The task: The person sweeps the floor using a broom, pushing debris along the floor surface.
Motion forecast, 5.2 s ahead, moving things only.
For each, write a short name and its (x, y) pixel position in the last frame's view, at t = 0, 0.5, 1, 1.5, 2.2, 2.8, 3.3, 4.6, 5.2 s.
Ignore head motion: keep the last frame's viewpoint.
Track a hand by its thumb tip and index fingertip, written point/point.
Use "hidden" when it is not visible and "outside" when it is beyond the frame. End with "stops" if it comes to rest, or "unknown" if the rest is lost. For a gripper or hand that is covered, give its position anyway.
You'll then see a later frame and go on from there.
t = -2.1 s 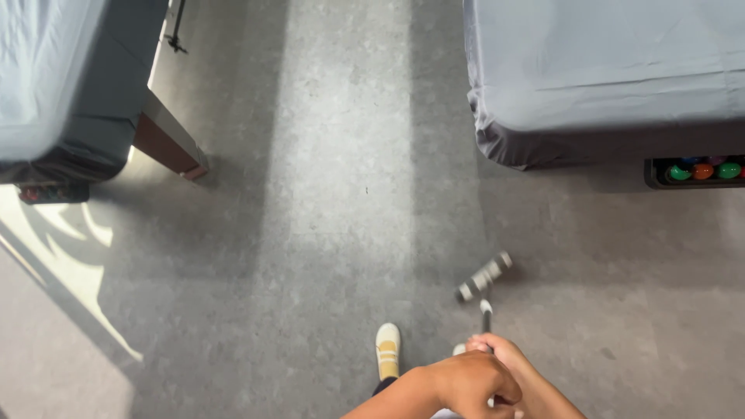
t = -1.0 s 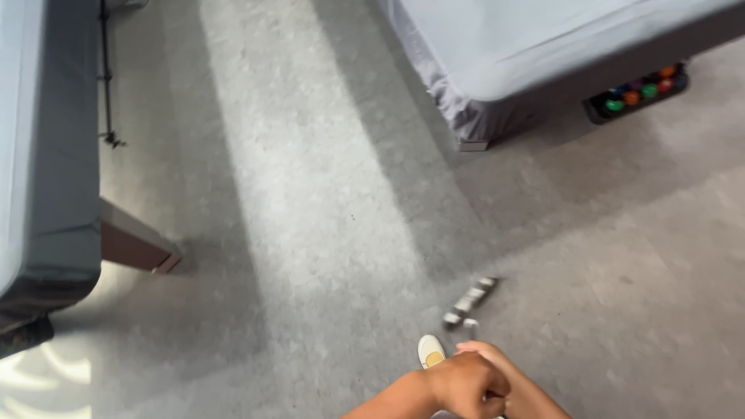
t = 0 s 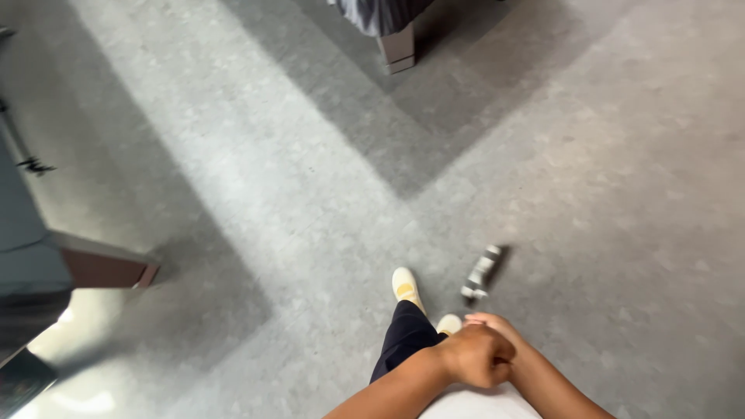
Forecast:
broom with grey handle and black-and-white head: (478, 294) (424, 239) (393, 256) (369, 210) (322, 192) (422, 209) (393, 171) (442, 189) (374, 127)
left hand: (501, 369)/(488, 368) (491, 350)/(486, 347) (410, 329)/(406, 329) (387, 313)/(382, 312) (371, 269)/(367, 269) (429, 273)/(427, 275) (435, 260)/(430, 247) (437, 230)/(422, 236) (429, 197)/(430, 195)
right hand: (464, 324)/(472, 330) (438, 279)/(452, 291) (389, 284)/(394, 293) (377, 256)/(385, 266) (325, 215)/(336, 226) (417, 237)/(426, 245) (411, 222)/(420, 228) (431, 220)/(434, 227) (390, 159)/(396, 167)

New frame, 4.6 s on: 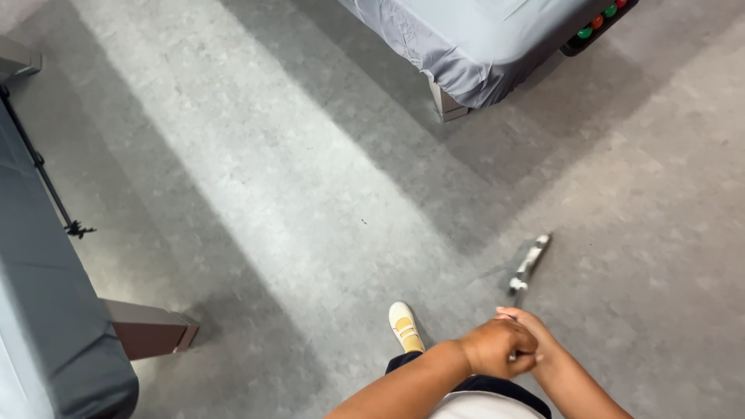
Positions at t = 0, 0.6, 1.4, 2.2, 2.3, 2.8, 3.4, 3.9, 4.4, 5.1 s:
broom with grey handle and black-and-white head: (519, 285) (438, 213) (430, 200) (454, 180) (427, 184) (466, 188) (419, 176) (474, 238) (428, 190) (418, 239)
left hand: (538, 360)/(516, 362) (521, 313)/(518, 305) (494, 264)/(485, 272) (508, 234)/(500, 244) (497, 233)/(489, 245) (539, 269)/(524, 278) (499, 254)/(498, 254) (508, 294)/(495, 298) (499, 290)/(499, 288) (438, 313)/(436, 312)
right hand: (495, 308)/(502, 320) (461, 255)/(473, 268) (445, 242)/(452, 244) (460, 229)/(466, 231) (442, 232)/(452, 233) (476, 237)/(489, 241) (440, 219)/(455, 224) (467, 268)/(472, 271) (446, 239)/(458, 249) (411, 273)/(417, 282)

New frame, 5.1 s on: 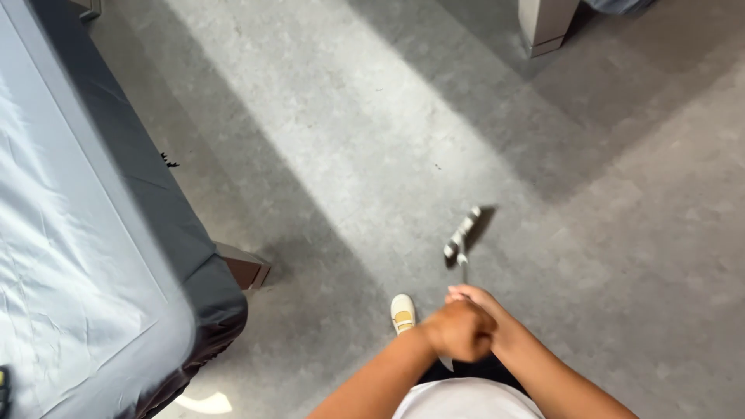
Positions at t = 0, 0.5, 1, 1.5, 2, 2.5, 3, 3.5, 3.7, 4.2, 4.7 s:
broom with grey handle and black-and-white head: (462, 258) (475, 249) (416, 256) (433, 285) (371, 236) (488, 295) (446, 350) (359, 236) (393, 269) (459, 248) (450, 227)
left hand: (482, 344)/(481, 343) (493, 379)/(488, 372) (448, 359)/(444, 356) (430, 382)/(414, 378) (417, 327)/(414, 328) (475, 404)/(475, 393) (414, 412)/(404, 402) (357, 333)/(357, 328) (364, 366)/(370, 359) (436, 306)/(428, 305) (464, 323)/(464, 322)
right hand: (450, 291)/(457, 301) (469, 295)/(481, 310) (418, 293)/(426, 303) (424, 312)/(428, 326) (376, 275)/(386, 285) (464, 321)/(463, 327) (425, 346)/(423, 354) (359, 286)/(352, 278) (386, 322)/(383, 312) (430, 271)/(433, 281) (443, 256)/(450, 271)

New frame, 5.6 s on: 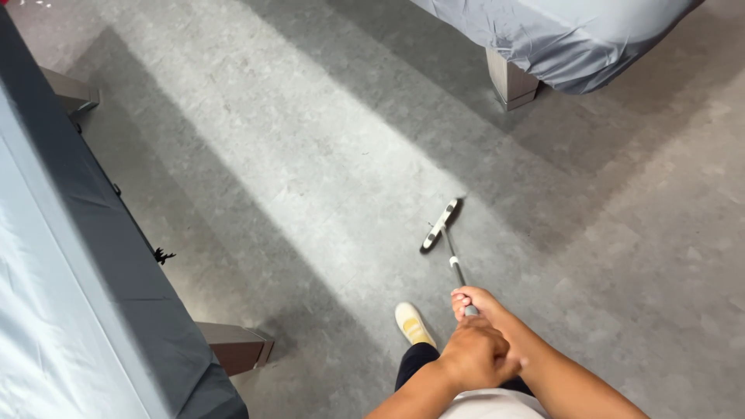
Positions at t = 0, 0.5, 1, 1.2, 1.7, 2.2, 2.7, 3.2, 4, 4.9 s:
broom with grey handle and black-and-white head: (454, 261) (547, 280) (454, 192) (472, 173) (558, 186) (472, 154) (556, 188) (490, 161) (477, 159) (485, 141)
left hand: (523, 365)/(491, 369) (547, 336)/(530, 341) (494, 237)/(477, 253) (552, 227)/(533, 234) (602, 220)/(590, 226) (560, 201)/(550, 206) (606, 218)/(596, 225) (585, 222)/(572, 225) (546, 194)/(542, 202) (564, 181)/(559, 191)
right hand: (451, 290)/(465, 295) (525, 290)/(521, 301) (453, 220)/(448, 228) (496, 210)/(489, 216) (554, 213)/(550, 216) (505, 188)/(491, 194) (555, 212)/(540, 214) (528, 200)/(514, 204) (496, 187)/(495, 193) (515, 175)/(528, 179)

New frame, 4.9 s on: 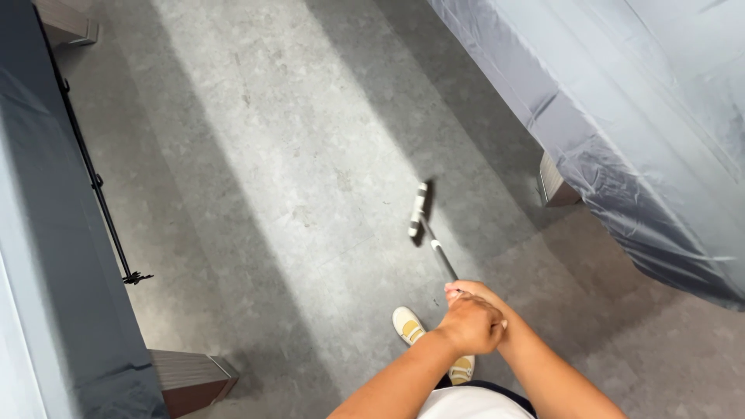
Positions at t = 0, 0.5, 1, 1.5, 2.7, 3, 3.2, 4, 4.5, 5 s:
broom with grey handle and black-and-white head: (435, 243) (527, 236) (451, 161) (489, 177) (400, 169) (421, 167) (442, 206) (436, 195) (490, 274) (342, 195)
left hand: (500, 327)/(491, 334) (546, 300)/(541, 300) (526, 216)/(521, 222) (530, 212)/(519, 219) (458, 234)/(460, 239) (487, 257)/(493, 258) (488, 268)/(475, 273) (500, 295)/(503, 291) (482, 303)/(467, 300) (359, 246)/(358, 251)
right hand: (455, 289)/(466, 301) (499, 261)/(505, 268) (465, 206)/(475, 210) (476, 207)/(483, 211) (439, 224)/(420, 207) (464, 244)/(445, 216) (463, 265)/(444, 240) (477, 271)/(460, 236) (457, 293)/(456, 278) (333, 227)/(331, 220)

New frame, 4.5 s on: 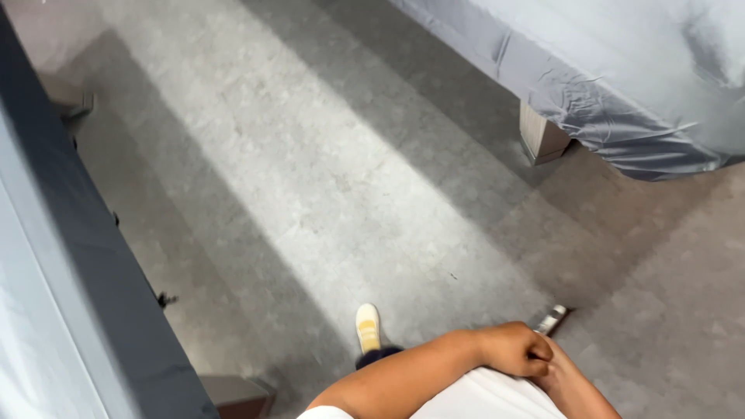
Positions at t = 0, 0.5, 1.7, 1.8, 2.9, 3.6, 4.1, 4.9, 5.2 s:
broom with grey handle and black-and-white head: (547, 325) (371, 266) (352, 231) (372, 234) (475, 319) (396, 268) (515, 380) (523, 362) (473, 295)
left hand: (546, 372)/(528, 368) (398, 321)/(398, 324) (401, 328)/(390, 323) (400, 334)/(389, 327) (429, 408)/(419, 391) (409, 366)/(394, 356) outside outside/(493, 409) (472, 368)/(458, 363)
right hand: (514, 343)/(508, 324) (368, 302)/(364, 292) (367, 272)/(363, 282) (384, 277)/(379, 286) (436, 342)/(428, 345) (399, 298)/(391, 307) (470, 371)/(456, 373) (486, 355)/(475, 356) (445, 315)/(438, 320)

